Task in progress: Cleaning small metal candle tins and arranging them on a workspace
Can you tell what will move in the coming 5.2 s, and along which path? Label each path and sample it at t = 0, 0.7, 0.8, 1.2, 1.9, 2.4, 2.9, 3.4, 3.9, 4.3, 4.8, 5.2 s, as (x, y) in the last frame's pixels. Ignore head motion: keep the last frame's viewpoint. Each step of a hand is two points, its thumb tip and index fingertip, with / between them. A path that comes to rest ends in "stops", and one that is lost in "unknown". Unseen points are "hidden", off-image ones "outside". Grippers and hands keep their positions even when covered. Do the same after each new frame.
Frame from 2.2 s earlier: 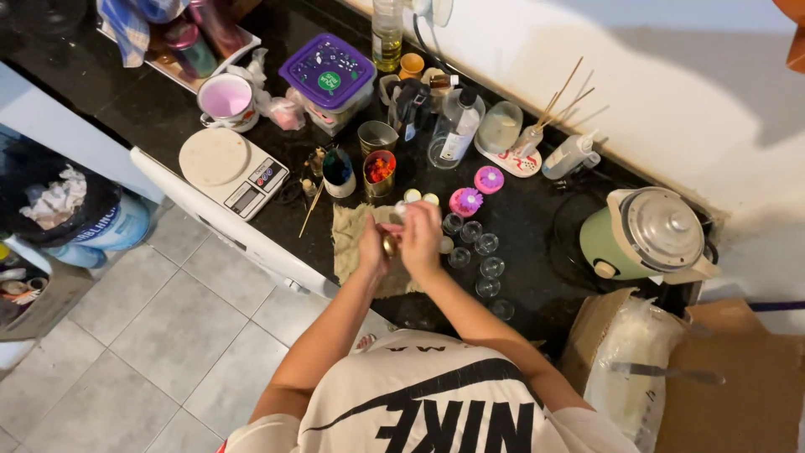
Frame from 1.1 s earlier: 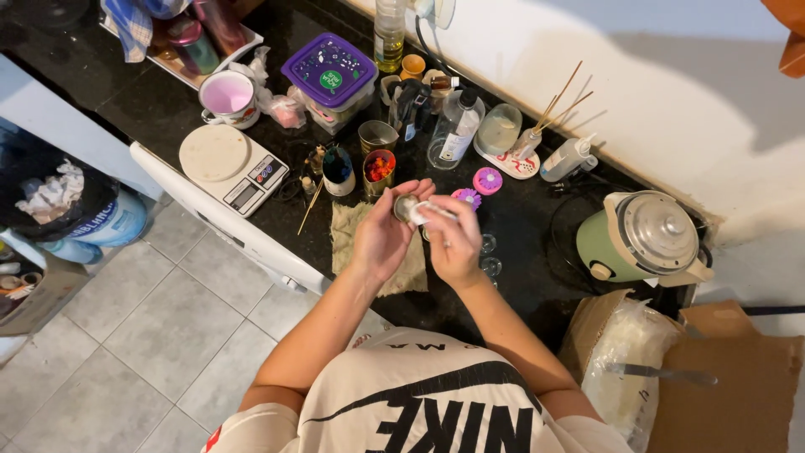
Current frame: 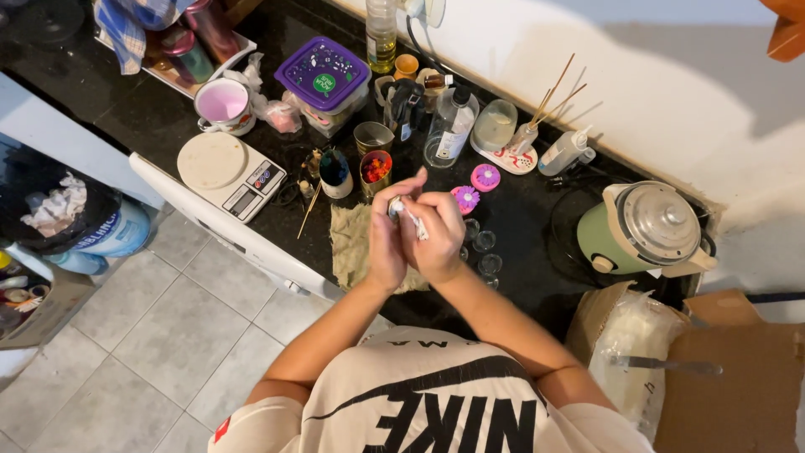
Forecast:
small gold metal lid: (395, 211) (398, 204) (399, 203) (400, 199) (381, 194) (368, 190) (381, 199) (387, 216) (400, 231) (393, 221) (386, 209) (380, 199)
crumpled white tissue: (407, 215) (415, 222) (416, 222) (420, 219) (411, 217) (433, 208) (444, 223) (427, 221) (442, 222) (408, 228) (436, 221) (456, 216)
left hand: (371, 208)/(415, 189) (395, 188)/(411, 237) (390, 187)/(412, 237) (393, 208)/(411, 204) (383, 193)/(416, 203) (351, 173)/(387, 175) (364, 189)/(408, 186) (427, 211)/(417, 194) (404, 196)/(422, 204) (379, 187)/(410, 209) (389, 185)/(414, 205) (380, 176)/(393, 189)
right hand: (404, 205)/(403, 201) (404, 225)/(402, 226) (403, 219)/(405, 226) (404, 205)/(401, 205) (408, 207)/(403, 217) (432, 196)/(432, 195) (444, 208)/(437, 203) (433, 201)/(425, 195) (461, 210)/(464, 211) (400, 228)/(403, 216) (405, 222)/(398, 226) (450, 194)/(453, 194)

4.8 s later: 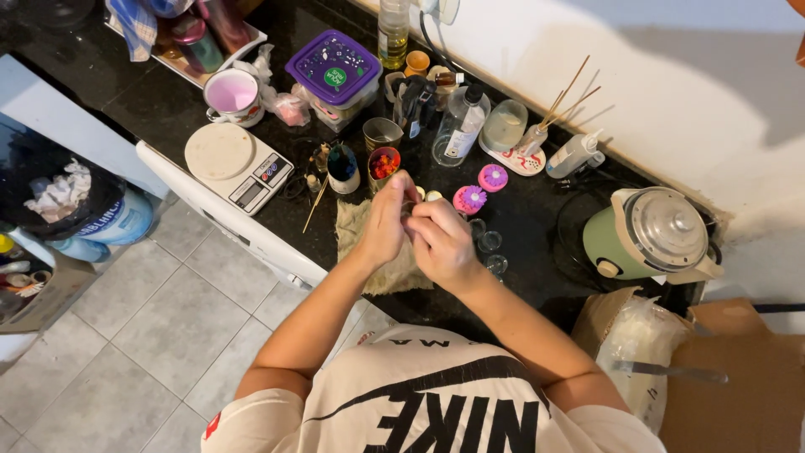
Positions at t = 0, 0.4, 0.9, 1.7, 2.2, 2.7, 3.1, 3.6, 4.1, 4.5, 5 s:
small gold metal lid: (394, 203) (388, 192) (416, 189) (416, 194) (423, 202) (430, 211) (418, 210) (421, 208) hidden hidden hidden
crumpled white tissue: (444, 217) (465, 212) (435, 195) (433, 211) (448, 222) (439, 237) (444, 215) (443, 216) (429, 225) (441, 223) (443, 216)
left hand: (398, 178)/(422, 200) (389, 170)/(401, 183) (407, 182)/(431, 170) (424, 194)/(431, 184) (429, 212)/(429, 212) (433, 209)/(432, 212) (426, 205)/(424, 210) (433, 204)/(432, 205) (433, 214)/(433, 216) (430, 209)/(428, 211) (430, 216)/(431, 212)
right hand: (413, 217)/(407, 221) (459, 190)/(463, 189) (420, 188)/(422, 184) (437, 203)/(437, 203) (427, 198)/(431, 198) (437, 199)/(427, 192) (427, 198)/(430, 196) (435, 196)/(432, 191) (426, 209)/(427, 215) stops

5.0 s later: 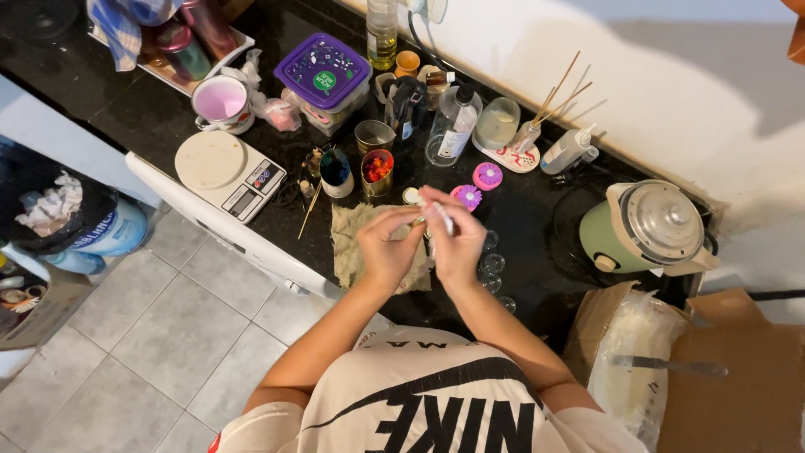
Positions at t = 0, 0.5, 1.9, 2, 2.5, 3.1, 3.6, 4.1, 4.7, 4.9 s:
small gold metal lid: hidden hidden (405, 217) (409, 224) (500, 214) (482, 219) stops
crumpled white tissue: (440, 218) (434, 229) (422, 234) (435, 246) (516, 241) (381, 260) (316, 293) (302, 301) (289, 307) (284, 294)
beige rag: (360, 248) (360, 248) (360, 248) (360, 248) (360, 248) (360, 248) (356, 243) (370, 264) (351, 247) (335, 250)
left hand: (427, 218)/(428, 214) (425, 216)/(423, 216) (393, 215)/(396, 215) (396, 220)/(401, 219) (390, 246)/(390, 244) (372, 225)/(400, 223) (298, 257)/(315, 265) (294, 261)/(308, 271) (279, 268)/(295, 275) (245, 280)/(280, 274)
right hand: (420, 210)/(420, 215) (418, 213)/(420, 213) (391, 232)/(405, 206) (405, 231)/(413, 220) (495, 220)/(502, 214) (402, 220)/(397, 219) (345, 259)/(344, 223) (362, 270)/(369, 235) (354, 272)/(361, 240) (335, 273)/(336, 240)

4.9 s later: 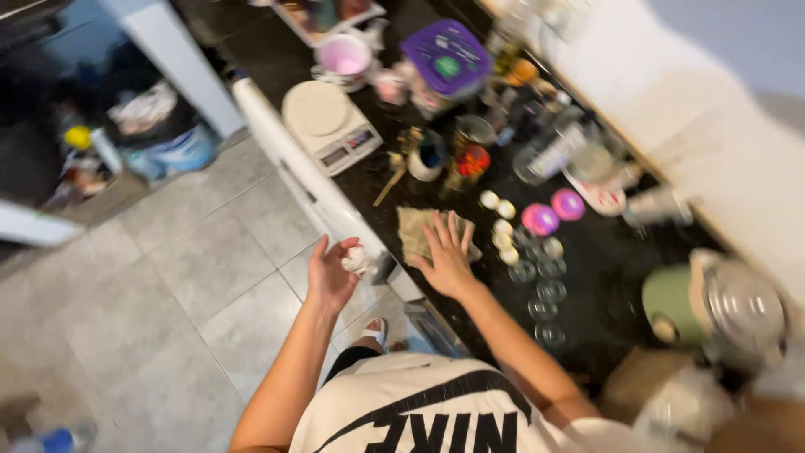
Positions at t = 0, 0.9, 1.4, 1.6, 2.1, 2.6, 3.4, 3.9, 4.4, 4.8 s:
clear bottle with black cap: (553, 151) (553, 151) (553, 151) (553, 151) (553, 151) (566, 162) (246, 418) outside outside outside
left hand: (327, 236)/(357, 241) (65, 235)/(87, 231) (139, 169)/(151, 174) (233, 175)/(241, 177) (416, 232)/(421, 241) (433, 209)/(436, 210) (295, 446)/(209, 415) outside outside outside
right hand: (407, 257)/(417, 226) (153, 107)/(181, 126) (240, 254)/(249, 257) (302, 230)/(301, 231) (510, 200)/(549, 190) (548, 155)/(609, 138) outside/(185, 430) outside outside outside

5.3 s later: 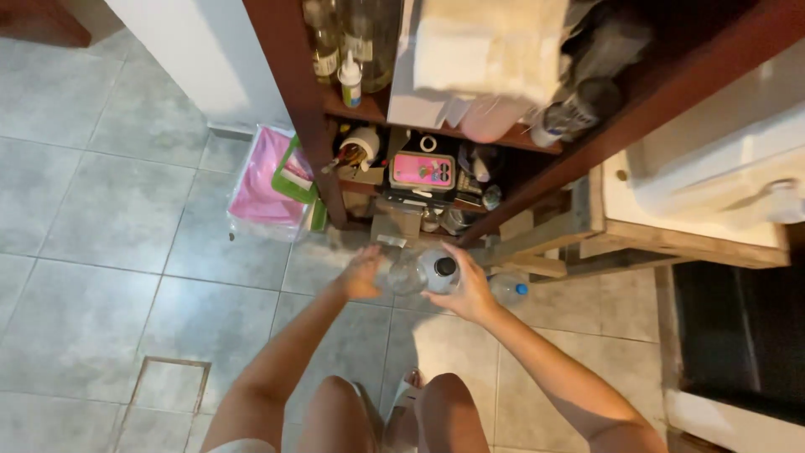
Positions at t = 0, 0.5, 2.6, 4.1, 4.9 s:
clear bottle with black cap: (421, 271) (399, 247) hidden hidden hidden
left hand: (383, 293)/(386, 256) (385, 199)/(384, 199) (543, 433)/(507, 429) unknown
right hand: (428, 295)/(441, 243) (403, 267)/(408, 230) unknown

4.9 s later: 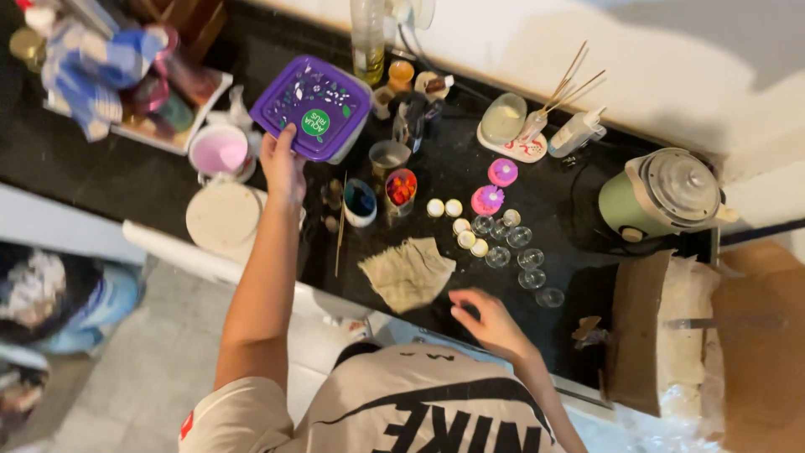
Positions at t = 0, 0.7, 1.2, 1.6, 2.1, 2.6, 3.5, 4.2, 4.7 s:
purple container lid with green sticker: (311, 107) (413, 281) (436, 275) (422, 283) (416, 284) (415, 283) (419, 279) (388, 334) outside
clear square plastic container: (324, 131) (417, 299) (399, 285) (414, 297) (415, 300) (417, 297) (419, 293) (398, 335) outside
small box with pink lid: hidden (344, 134) (344, 134) (344, 134) (344, 134) (344, 134) (349, 116) (267, 424) outside
left hand: (296, 124)/(290, 130) (386, 279)/(373, 290) (398, 307)/(401, 315) (386, 279)/(385, 293) (378, 278)/(378, 295) (425, 277)/(396, 247) (362, 145)/(327, 115) (309, 440)/(232, 446) outside
right hand: (452, 311)/(450, 297) (448, 297)/(452, 265) (457, 237)/(447, 231) (415, 232)/(408, 231) (417, 233)/(421, 230) (416, 283)/(408, 249) (453, 281)/(457, 290) (420, 283)/(415, 270) outside

